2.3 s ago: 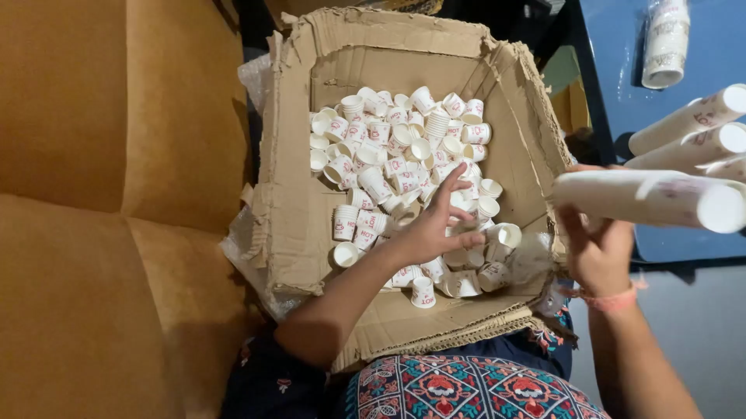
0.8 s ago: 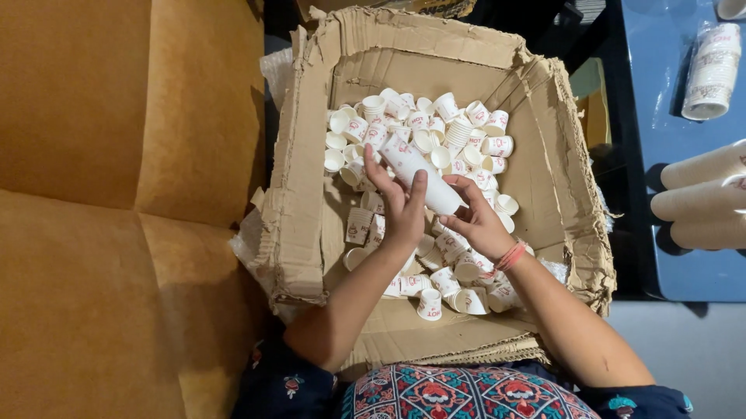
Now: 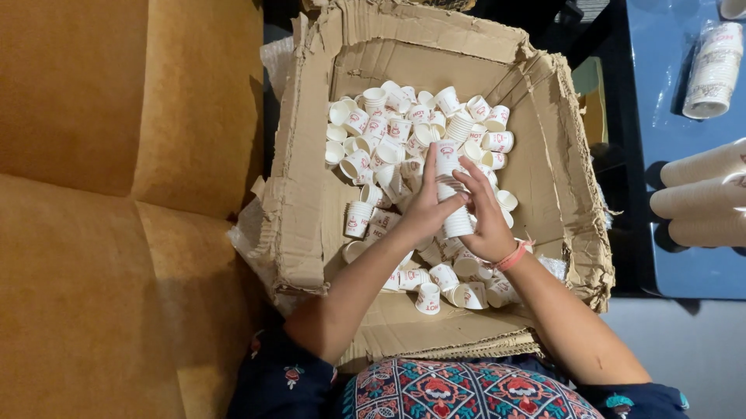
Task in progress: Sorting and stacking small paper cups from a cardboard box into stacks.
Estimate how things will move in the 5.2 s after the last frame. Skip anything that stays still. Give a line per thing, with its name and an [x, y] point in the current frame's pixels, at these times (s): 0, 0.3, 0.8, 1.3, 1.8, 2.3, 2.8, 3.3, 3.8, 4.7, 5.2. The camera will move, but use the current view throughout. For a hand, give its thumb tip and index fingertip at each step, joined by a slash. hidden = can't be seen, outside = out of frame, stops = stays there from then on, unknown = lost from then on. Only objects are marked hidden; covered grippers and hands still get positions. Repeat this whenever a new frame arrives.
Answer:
stack of white paper cups: [452, 190] [464, 169] [459, 180] [459, 187] [474, 176] [470, 173] [472, 179] [474, 183] [455, 202] [463, 198] [474, 214]
clear printed plastic sleeve: hidden hidden hidden hidden hidden hidden hidden hidden hidden [490, 122] [519, 164]
left hand: [464, 197]/[433, 145] [475, 205]/[449, 144] [453, 176]/[442, 158] [471, 201]/[450, 165] [486, 238]/[459, 148] [464, 214]/[461, 144] [438, 197]/[466, 166] [458, 209]/[456, 171] [471, 200]/[453, 175] [474, 204]/[467, 173] [470, 240]/[487, 163]
right hand: [450, 221]/[455, 172] [465, 204]/[468, 175] [453, 212]/[483, 180] [446, 222]/[462, 173] [457, 219]/[484, 158] [457, 231]/[487, 157] [502, 172]/[529, 136] [497, 179]/[501, 145] [470, 193]/[469, 154] [507, 169]/[511, 155] [509, 202]/[504, 181]

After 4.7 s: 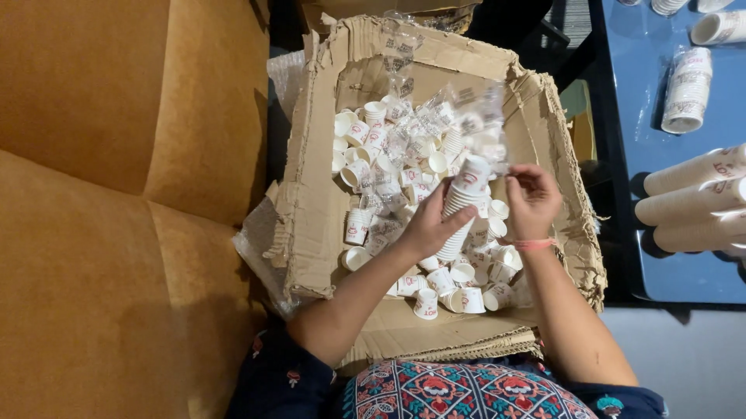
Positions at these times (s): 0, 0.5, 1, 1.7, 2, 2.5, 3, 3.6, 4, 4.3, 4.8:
stack of white paper cups: [462, 206] [475, 220] [470, 204] [479, 210] [468, 203] [433, 175] [424, 171] [419, 174] [413, 181] [419, 184] [410, 162]
clear printed plastic sleeve: [486, 134] [514, 175] [514, 181] [513, 200] [511, 197] [490, 165] [490, 165] [490, 165] [490, 165] hidden hidden
small white paper cup: hidden hidden hidden hidden hidden hidden [469, 233] [473, 230] [471, 212] [451, 211] hidden
left hand: [472, 211]/[465, 182] [472, 244]/[486, 172] [470, 218]/[477, 195] [483, 233]/[480, 208] [470, 210]/[474, 194] [437, 173]/[441, 169] [422, 164]/[430, 164] [413, 163]/[421, 165] [401, 163]/[418, 164] [397, 166]/[433, 176] [415, 161]/[392, 155]
right hand: [503, 179]/[507, 166] [505, 211]/[500, 190] [490, 216]/[494, 202] [525, 204]/[534, 173] [538, 194]/[542, 187] [477, 250]/[470, 233] [474, 250]/[475, 242] [470, 239]/[465, 229] [479, 226]/[472, 204] [457, 250]/[440, 229] [494, 211]/[488, 192]

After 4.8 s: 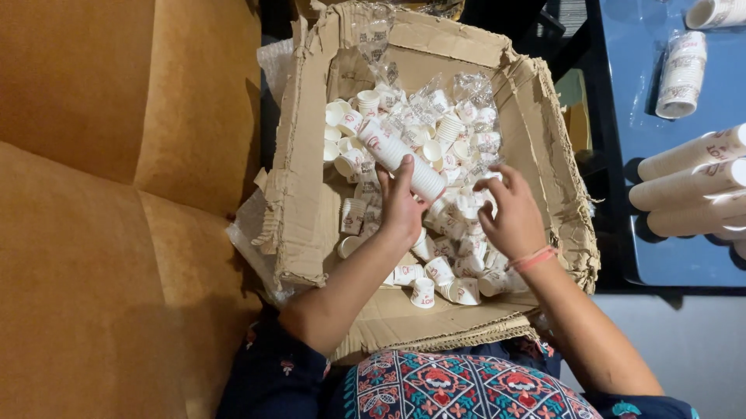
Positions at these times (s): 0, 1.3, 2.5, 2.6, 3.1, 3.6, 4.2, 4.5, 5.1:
stack of white paper cups: [402, 161] [443, 182] [507, 255] [506, 254] [491, 225] [490, 225] [488, 226] [490, 241] [487, 237]
clear printed plastic sleeve: hidden [479, 158] [451, 173] [441, 174] [455, 167] [467, 181] [464, 179] [472, 189] [475, 189]
left hand: [407, 160]/[384, 155] [447, 195]/[457, 163] [420, 168]/[422, 153] [422, 171]/[415, 147] [447, 185]/[440, 146] [449, 194]/[430, 147] [480, 225]/[439, 154] [483, 234]/[435, 173] [481, 237]/[456, 192]
right hand: [485, 207]/[480, 188] [478, 252]/[500, 208] [496, 281]/[503, 239] [501, 286]/[503, 245] [493, 263]/[503, 226] [496, 259]/[511, 225] [483, 263]/[525, 211] [479, 280]/[517, 217] [481, 274]/[507, 220]

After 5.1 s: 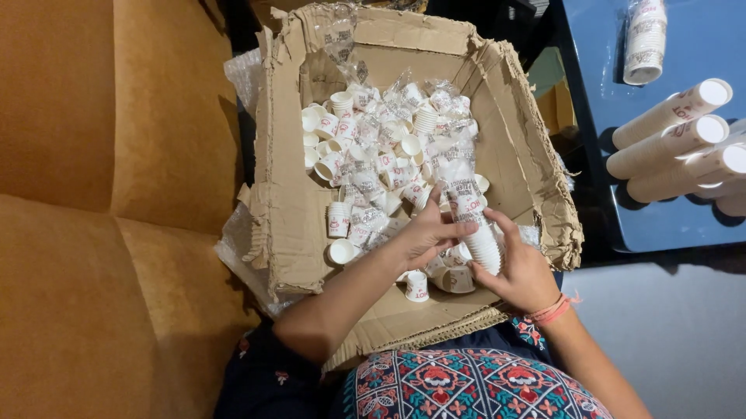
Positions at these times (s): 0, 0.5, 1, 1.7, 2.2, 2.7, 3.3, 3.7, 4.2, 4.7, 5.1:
stack of white paper cups: [476, 227] [471, 219] [451, 218] [452, 206] [458, 200] [448, 189] [456, 193] [460, 195] [462, 195] [470, 195] [467, 185]
clear printed plastic sleeve: [459, 180] [461, 182] [441, 189] [441, 179] [452, 188] [443, 177] [452, 179] [458, 179] [462, 183] [471, 180] [469, 173]
left hand: [470, 228]/[442, 184] [483, 223]/[489, 217] [455, 197]/[459, 192] [462, 206]/[468, 205] [484, 230]/[489, 232] [477, 232]/[482, 229] [479, 242]/[483, 232] [473, 252]/[477, 236] [474, 245]/[477, 218] [482, 239]/[469, 223] [472, 224]/[469, 214]
right hand: [472, 265]/[493, 209] [465, 255]/[494, 192] [447, 255]/[475, 194] [475, 245]/[467, 194] [487, 232]/[490, 210] [489, 233]/[484, 219] [491, 229]/[492, 221] [476, 246]/[473, 205] [473, 230]/[467, 214] [482, 223]/[480, 212] [485, 219]/[481, 210]

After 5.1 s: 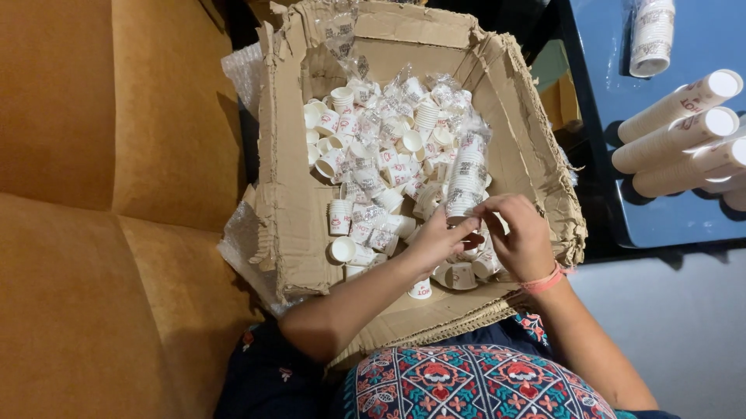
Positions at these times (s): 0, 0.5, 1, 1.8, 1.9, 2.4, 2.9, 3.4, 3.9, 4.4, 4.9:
stack of white paper cups: [467, 180] [474, 202] [483, 215] [472, 222] [471, 221] [469, 230] [480, 225] [440, 183] [465, 225] stops
clear printed plastic sleeve: [470, 169] [477, 215] [483, 225] [472, 225] [472, 224] [472, 228] [481, 225] [441, 177] [469, 222] [463, 219] [463, 221]
left hand: [474, 220]/[470, 210] [453, 199]/[449, 194] [460, 212]/[464, 212] [457, 204]/[454, 205] [458, 202]/[455, 204] [476, 221]/[472, 218] [481, 247]/[490, 202] [456, 198]/[439, 169] [475, 248]/[476, 201] [476, 238]/[478, 197] [467, 244]/[484, 200]
right hand: [486, 215]/[482, 206] [503, 206]/[498, 192] [507, 215]/[499, 200] [501, 227]/[495, 224] [504, 224]/[500, 218] [485, 234]/[488, 219] [506, 227]/[507, 217] [501, 215]/[524, 161] [486, 224]/[490, 209] [476, 238]/[469, 225] [468, 235]/[469, 231]

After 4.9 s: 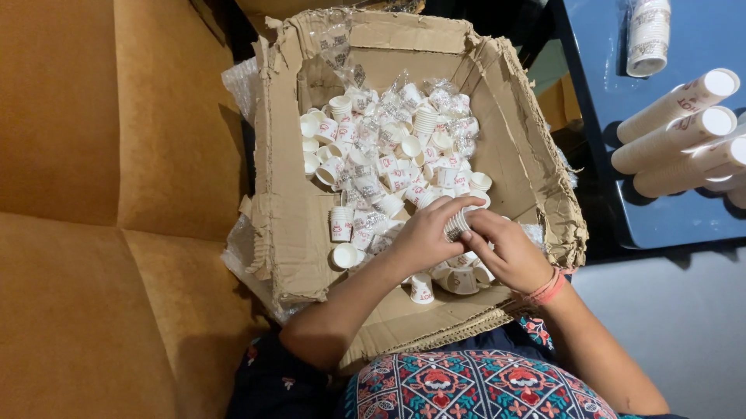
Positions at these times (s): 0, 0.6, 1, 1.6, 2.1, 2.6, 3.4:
stack of white paper cups: [460, 222] [502, 185] [471, 206] [457, 202] [689, 235] outside hidden
clear printed plastic sleeve: [460, 222] [500, 185] [471, 206] [457, 202] [691, 236] outside hidden
left hand: [465, 245]/[481, 200] [439, 201]/[453, 170] [481, 233]/[481, 219] [471, 232]/[472, 215] [480, 239]/[472, 197] [475, 232]/[476, 194] [453, 230]/[462, 201]
right hand: [465, 236]/[467, 232] [557, 189]/[535, 186] [501, 216]/[482, 216] [478, 240]/[492, 197] [622, 236]/[677, 218] [723, 228]/outside [684, 257]/[697, 257]

